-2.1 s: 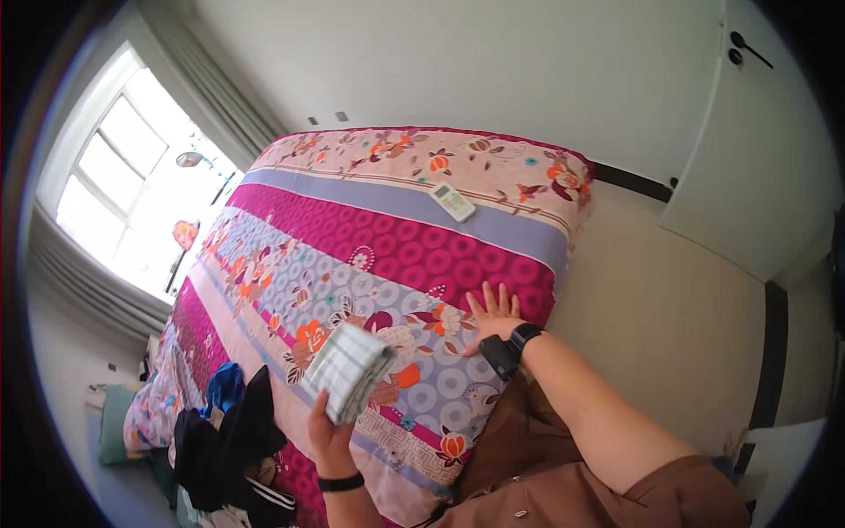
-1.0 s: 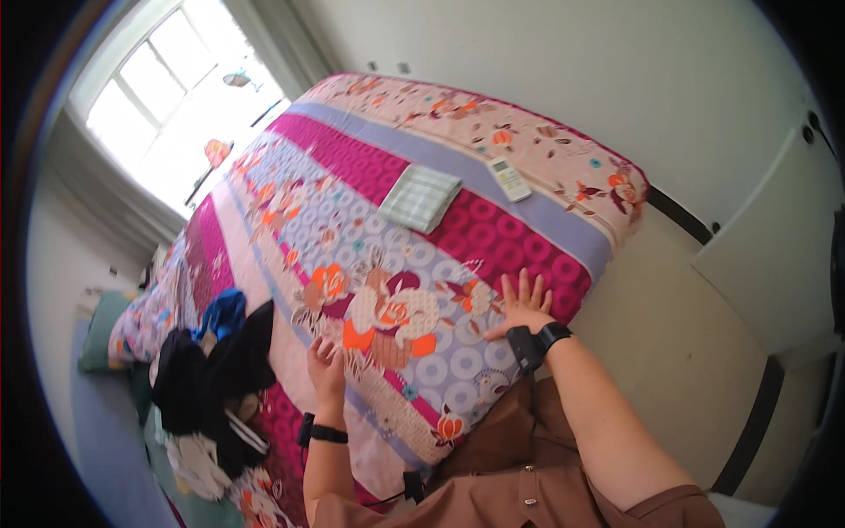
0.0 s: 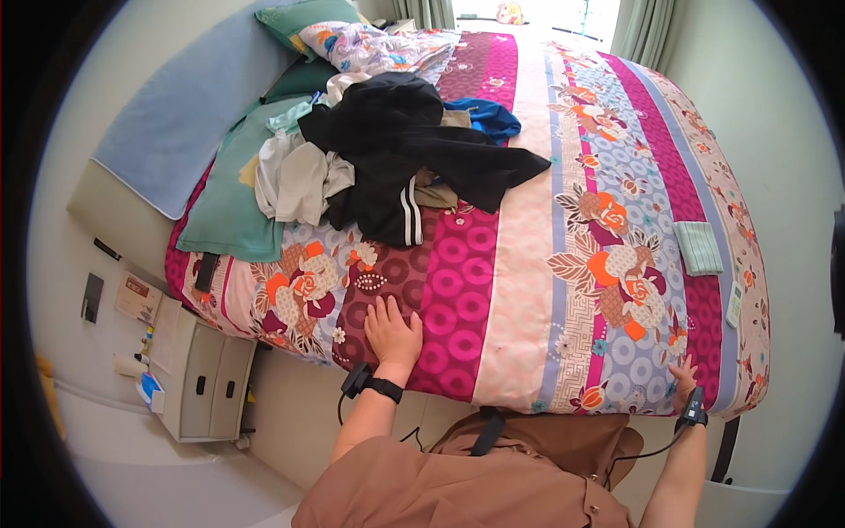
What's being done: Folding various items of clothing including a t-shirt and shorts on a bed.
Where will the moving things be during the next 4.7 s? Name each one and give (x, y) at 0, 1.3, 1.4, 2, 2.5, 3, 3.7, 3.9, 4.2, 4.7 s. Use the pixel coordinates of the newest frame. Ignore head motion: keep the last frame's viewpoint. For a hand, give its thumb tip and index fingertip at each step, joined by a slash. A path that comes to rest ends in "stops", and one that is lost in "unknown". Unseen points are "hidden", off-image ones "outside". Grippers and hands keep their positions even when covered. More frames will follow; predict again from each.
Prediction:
white t-shirt with small print: (298, 178) (307, 187) (311, 196) (446, 317) (786, 325) (630, 332) (624, 334) (639, 349) (649, 360) (641, 319)
left hand: (414, 316)/(388, 296) (330, 249)/(324, 244) (333, 258)/(330, 257) (514, 324)/(510, 324) (786, 232)/(800, 218) (444, 239)/(444, 235) (523, 304)/(510, 285) (521, 317)/(508, 317) (526, 250)/(517, 257) (577, 186)/(567, 137)

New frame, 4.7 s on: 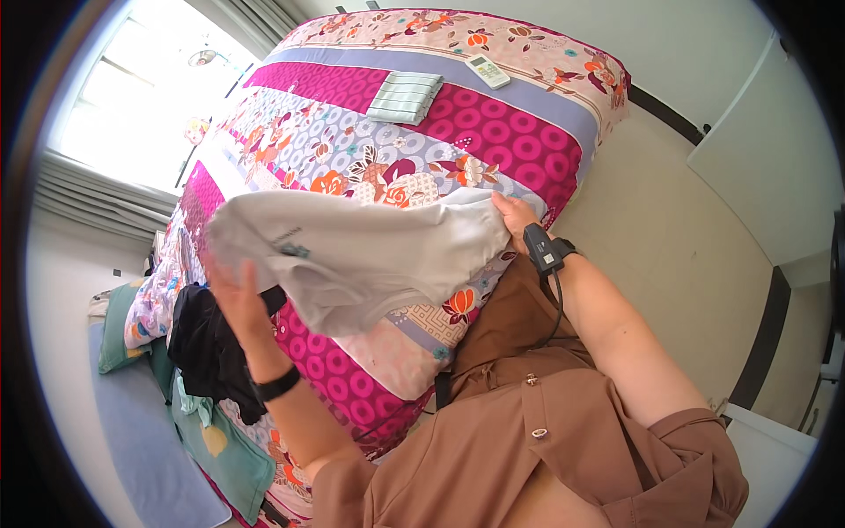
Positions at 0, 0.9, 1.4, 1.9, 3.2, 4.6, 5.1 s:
white t-shirt with small print: (363, 253) (376, 249) (380, 264) (246, 412) (323, 330) (389, 268) (397, 280)
left hand: (246, 264)/(213, 253) (460, 301)/(420, 260) (372, 310)/(362, 297) (214, 451)/(198, 400) (161, 423)/(123, 396) (400, 381)/(388, 368) (385, 418)/(390, 408)
right hand: (489, 193)/(480, 204) (472, 228)/(475, 234) (500, 238)/(488, 254) (426, 302)/(420, 294) (548, 155)/(514, 104) (528, 190)/(536, 183) (546, 227)/(551, 226)

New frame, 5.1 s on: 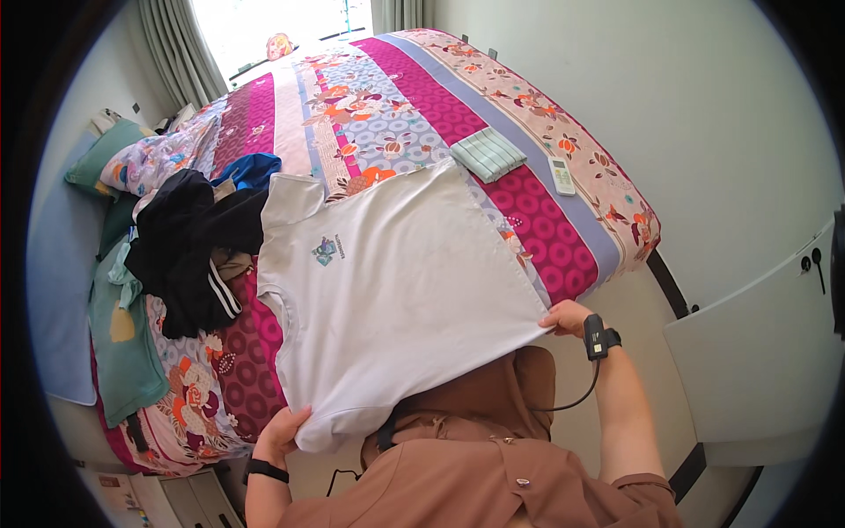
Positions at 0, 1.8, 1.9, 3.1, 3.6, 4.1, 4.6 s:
white t-shirt with small print: (396, 297) (384, 290) (383, 290) (368, 296) (384, 292) (393, 290) (396, 287)
left hand: (314, 412)/(319, 405) (289, 308)/(277, 293) (289, 309)/(278, 294) (289, 306)/(282, 288) (290, 304)/(285, 290) (286, 318)/(277, 306) (321, 418)/(302, 416)
right hand: (539, 324)/(542, 324) (377, 251)/(381, 222) (386, 241)/(393, 213) (405, 233)/(403, 202) (470, 243)/(478, 217) (541, 313)/(557, 286) (532, 317)/(537, 312)

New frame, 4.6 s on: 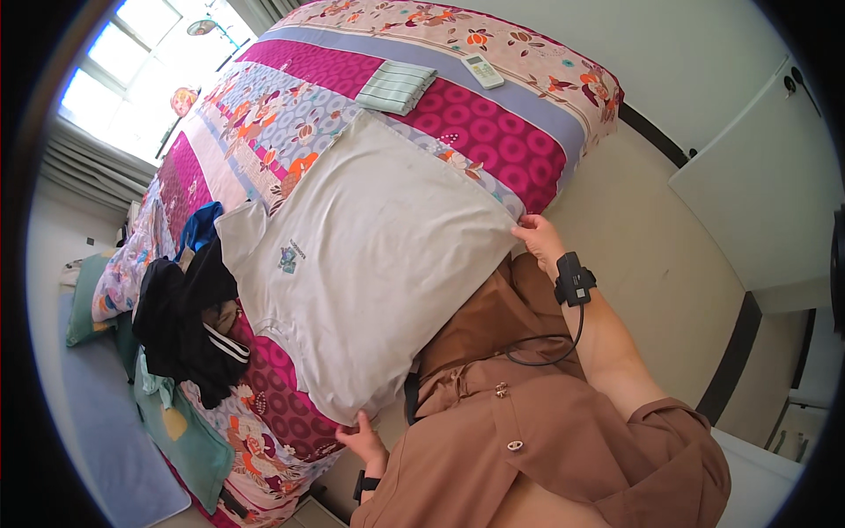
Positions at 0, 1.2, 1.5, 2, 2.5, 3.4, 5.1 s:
white t-shirt with small print: (370, 257) (341, 248) (346, 247) (346, 240) (354, 252) (362, 257) (355, 254)
left hand: (360, 411)/(345, 416) (252, 367)/(257, 350) (288, 391)/(281, 389) (315, 383)/(316, 389) (313, 415)/(303, 406) (314, 359)/(295, 350) (344, 338)/(330, 327)
right hand: (512, 226)/(518, 218) (455, 156)/(450, 156) (480, 178)/(481, 175) (466, 187)/(476, 189) (486, 192)/(493, 190) (450, 185)/(451, 177) (408, 241)/(411, 202)

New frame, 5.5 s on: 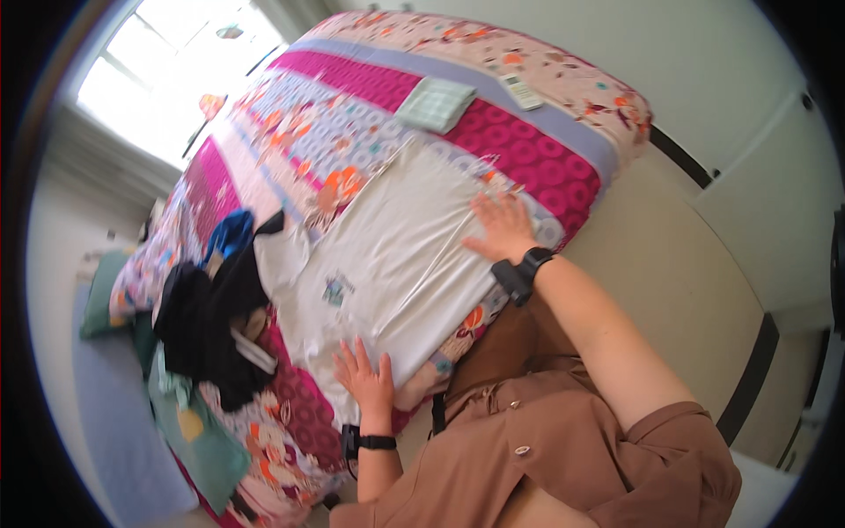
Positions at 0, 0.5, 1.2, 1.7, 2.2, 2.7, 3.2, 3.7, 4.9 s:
left hand: (385, 357)/(356, 339) (370, 386)/(340, 373) (341, 331)/(322, 316) (340, 350)/(328, 339) (320, 359)/(324, 334) (324, 355)/(316, 348) (315, 325)/(308, 324) (367, 337)/(346, 318) (291, 302)/(280, 305)
right hand: (467, 240)/(478, 200) (483, 236)/(491, 195) stops

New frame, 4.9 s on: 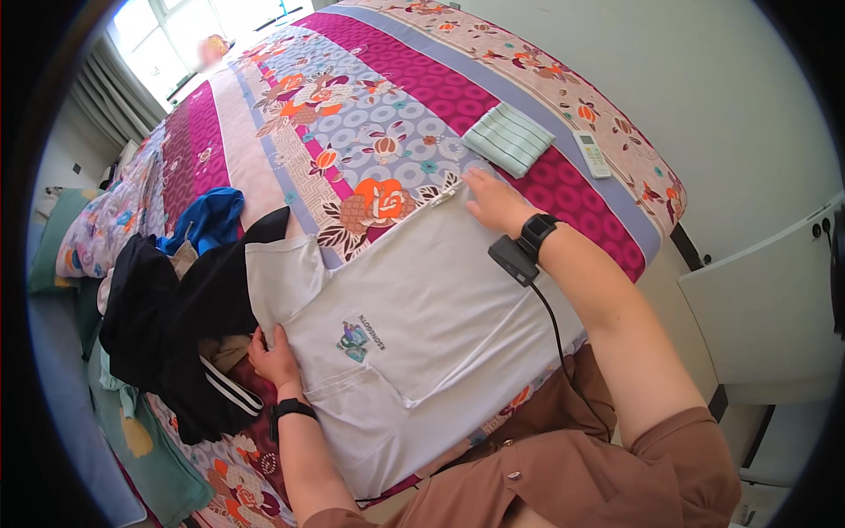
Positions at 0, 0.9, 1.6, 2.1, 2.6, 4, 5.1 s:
white t-shirt with small print: (416, 323) (419, 347) (432, 347) (438, 353) (434, 334) (454, 351) (444, 355)
left hand: (278, 327)/(261, 326) (275, 383)/(265, 377) (321, 402)/(322, 409) (350, 429)/(314, 408) (343, 390)/(330, 383) (345, 468)/(347, 444) (289, 385)/(270, 375)
right hand: (470, 203)/(466, 179) (514, 236)/(511, 231) (535, 270)/(521, 247) (537, 275)/(524, 248) (560, 293)/(570, 259) (550, 270)/(542, 259) (518, 293)/(514, 287)

